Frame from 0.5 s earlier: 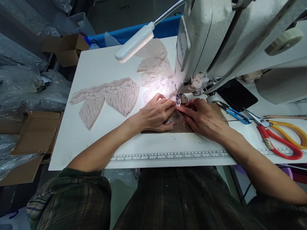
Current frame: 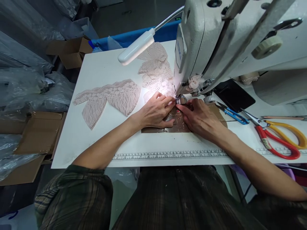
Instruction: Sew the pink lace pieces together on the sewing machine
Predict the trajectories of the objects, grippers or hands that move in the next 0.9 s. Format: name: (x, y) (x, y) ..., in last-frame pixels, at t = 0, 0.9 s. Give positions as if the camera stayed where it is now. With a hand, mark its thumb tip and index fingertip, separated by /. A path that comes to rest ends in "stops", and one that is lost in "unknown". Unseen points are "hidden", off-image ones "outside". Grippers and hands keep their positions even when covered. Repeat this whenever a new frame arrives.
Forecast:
right hand: (183, 115)/(177, 110) (188, 105)/(187, 104)

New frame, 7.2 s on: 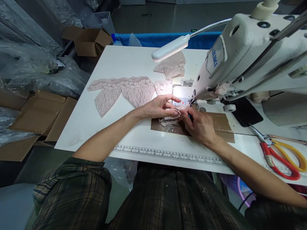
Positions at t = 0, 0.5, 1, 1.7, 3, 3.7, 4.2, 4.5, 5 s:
pink lace piece: (168, 115) (166, 99) (165, 97) (164, 96) hidden (171, 78) stops
pink lace piece: (123, 90) (123, 90) (123, 90) (123, 90) (123, 90) (113, 95) (113, 96) (143, 114) (172, 127)
left hand: (178, 116)/(181, 105) (156, 85)/(156, 92) (153, 88)/(157, 87) (150, 89)/(155, 84) unknown
right hand: (181, 111)/(185, 119) (208, 112)/(207, 118) (215, 111)/(212, 120) (215, 111)/(210, 119) (210, 112)/(209, 111) (213, 111)/(210, 109) (214, 112)/(212, 107) (213, 111)/(212, 108) (199, 121)/(197, 116)

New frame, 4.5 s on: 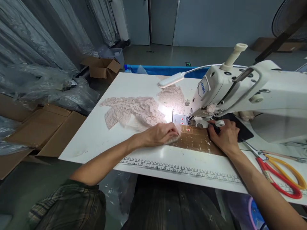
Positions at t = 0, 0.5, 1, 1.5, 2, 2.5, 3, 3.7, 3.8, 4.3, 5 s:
pink lace piece: (156, 123) (173, 137) (191, 141) (190, 149) (192, 170) (184, 142) (189, 143) (175, 143) (176, 143) (174, 142) (174, 140)
left hand: (175, 131)/(173, 134) (161, 122)/(162, 121) (173, 134)/(171, 134) (190, 144)/(190, 138) (188, 172)/(186, 166) (171, 127)/(168, 127) (183, 144)/(182, 135) (177, 129)/(174, 121) (180, 134)/(179, 124) (174, 129)/(177, 124) (162, 119)/(163, 118)
right hand: (210, 127)/(209, 124) (198, 135)/(196, 131) (206, 142)/(203, 148) (201, 155)/(193, 144) (197, 167)/(183, 164) (202, 132)/(200, 136) unknown

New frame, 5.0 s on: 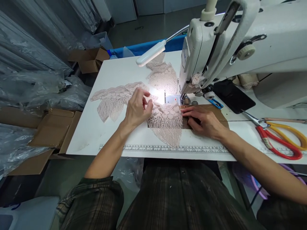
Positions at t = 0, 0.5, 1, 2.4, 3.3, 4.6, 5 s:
left hand: (151, 103)/(152, 103) (170, 147)/(173, 126) (169, 139)/(170, 138) (157, 137)/(161, 138) (168, 137)/(170, 135) (174, 118)/(171, 115) (177, 120)/(174, 111)
right hand: (189, 119)/(180, 118) (186, 121)/(177, 112) (180, 117)/(171, 112) (182, 117)/(173, 112) (186, 117)/(175, 113) (186, 122)/(175, 122) (187, 123)/(176, 122)

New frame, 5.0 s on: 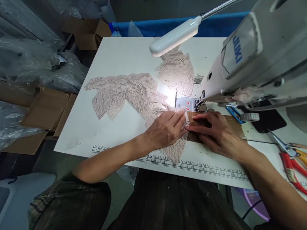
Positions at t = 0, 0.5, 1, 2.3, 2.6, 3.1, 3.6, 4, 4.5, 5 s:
pink lace piece: (173, 134) (173, 135) (176, 135) (178, 130) (179, 131) (181, 123) (181, 119) (183, 116) (183, 113) (183, 109)
left hand: (187, 131)/(185, 118) (186, 133)/(185, 116) (187, 129)/(186, 114) (192, 124)/(193, 114) (191, 127)/(191, 119) (192, 122)/(192, 111) (192, 117)/(194, 107) (189, 120)/(193, 109) (188, 134)/(183, 134) (190, 134)/(188, 132)
right hand: (199, 135)/(185, 131) (197, 134)/(185, 131) (198, 132)/(186, 128) (200, 129)/(191, 123) (201, 128)/(192, 122) (201, 126)/(194, 116) (201, 125)/(193, 115) (216, 119)/(203, 113) (208, 128)/(198, 124) (200, 133)/(196, 131)

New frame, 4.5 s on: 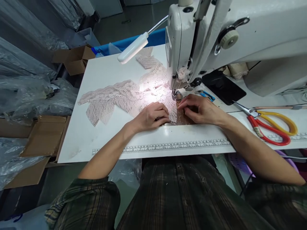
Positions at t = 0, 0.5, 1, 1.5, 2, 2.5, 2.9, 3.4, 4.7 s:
pink lace piece: (162, 104) (161, 100) (161, 102) (162, 101) (161, 100) (160, 98) (159, 98) (157, 96) (155, 92)
left hand: (170, 120)/(167, 121) (171, 119)/(170, 118) (171, 120)/(171, 121) (171, 120)/(171, 121) (170, 120)/(171, 123) (170, 123)/(171, 122) (170, 124)/(172, 117) (172, 122)/(172, 112) (174, 119)/(171, 103)
right hand: (185, 111)/(177, 110) (178, 116)/(177, 116) (180, 111)/(173, 107) (182, 113)/(173, 113) (182, 114)/(173, 113) (182, 113)/(174, 111) (180, 111)/(172, 109) (180, 111)/(173, 105) (179, 108)/(172, 104)

